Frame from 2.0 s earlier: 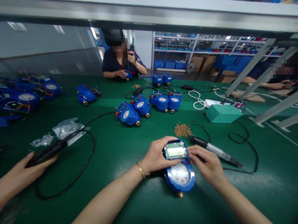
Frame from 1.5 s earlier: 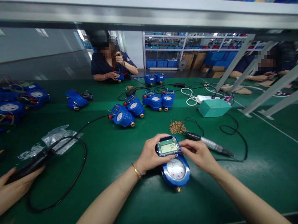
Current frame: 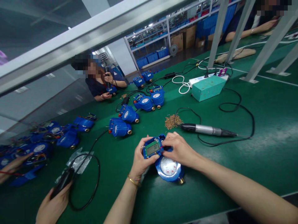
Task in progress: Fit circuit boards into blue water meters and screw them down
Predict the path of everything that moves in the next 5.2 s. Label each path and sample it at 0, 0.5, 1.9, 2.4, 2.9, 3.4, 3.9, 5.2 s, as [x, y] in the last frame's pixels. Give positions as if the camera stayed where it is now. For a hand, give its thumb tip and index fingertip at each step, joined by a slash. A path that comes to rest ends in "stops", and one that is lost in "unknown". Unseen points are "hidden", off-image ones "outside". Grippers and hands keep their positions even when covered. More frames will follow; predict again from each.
green circuit board with LCD: [153, 148] [158, 153] [159, 150] [159, 149] [160, 147] stops
left hand: [159, 156]/[153, 140] [168, 163]/[160, 142] [166, 153]/[156, 140] [166, 154]/[156, 140] [168, 152]/[158, 139] stops
right hand: [162, 151]/[162, 152] [167, 148]/[167, 155] [170, 147]/[168, 153] [170, 148]/[168, 153] [169, 146]/[163, 148] [170, 148]/[171, 150] [170, 148]/[172, 151] [169, 145]/[166, 145]

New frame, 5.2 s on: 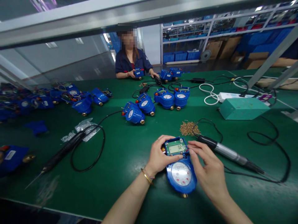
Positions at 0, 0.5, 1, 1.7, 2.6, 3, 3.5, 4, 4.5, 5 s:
blue water meter: [180, 169] [178, 170] [181, 170] [182, 171] [187, 183] [186, 179] [182, 176] [182, 178] [183, 178] [184, 181]
green circuit board with LCD: [176, 147] [175, 149] [178, 150] [180, 151] [188, 162] [188, 162] [184, 161] stops
small brass screw: hidden hidden hidden hidden hidden hidden hidden [183, 133] [175, 145] [174, 150]
left hand: [184, 157]/[177, 140] [185, 159]/[177, 141] [181, 162]/[179, 140] [181, 163]/[177, 143] [186, 174]/[183, 150] [185, 173]/[182, 152] [185, 174]/[183, 151] [186, 174]/[183, 150] [186, 174]/[176, 149] [186, 175]/[176, 149]
right hand: [191, 151]/[185, 150] [186, 154]/[184, 147] [190, 155]/[188, 148] [196, 165]/[190, 154] [197, 171]/[196, 160] [205, 165]/[199, 158] [180, 136]/[180, 139] [181, 134]/[185, 134] [170, 144]/[178, 146] [170, 152]/[179, 153]

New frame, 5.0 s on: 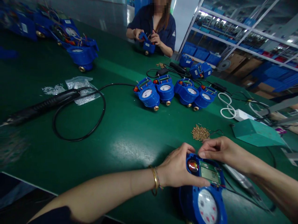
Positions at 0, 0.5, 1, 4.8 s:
blue water meter: [204, 194] [204, 195] [204, 196] [200, 186]
left hand: [212, 191]/[196, 153] [212, 191]/[196, 154] [213, 192]/[195, 154] [201, 153]/[198, 150]

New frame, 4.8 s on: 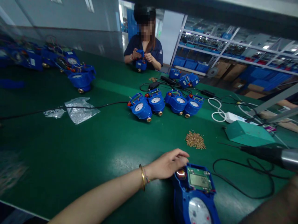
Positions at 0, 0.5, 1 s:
left hand: [190, 161]/[190, 158] [186, 140]/[186, 140] [195, 142]/[190, 141]

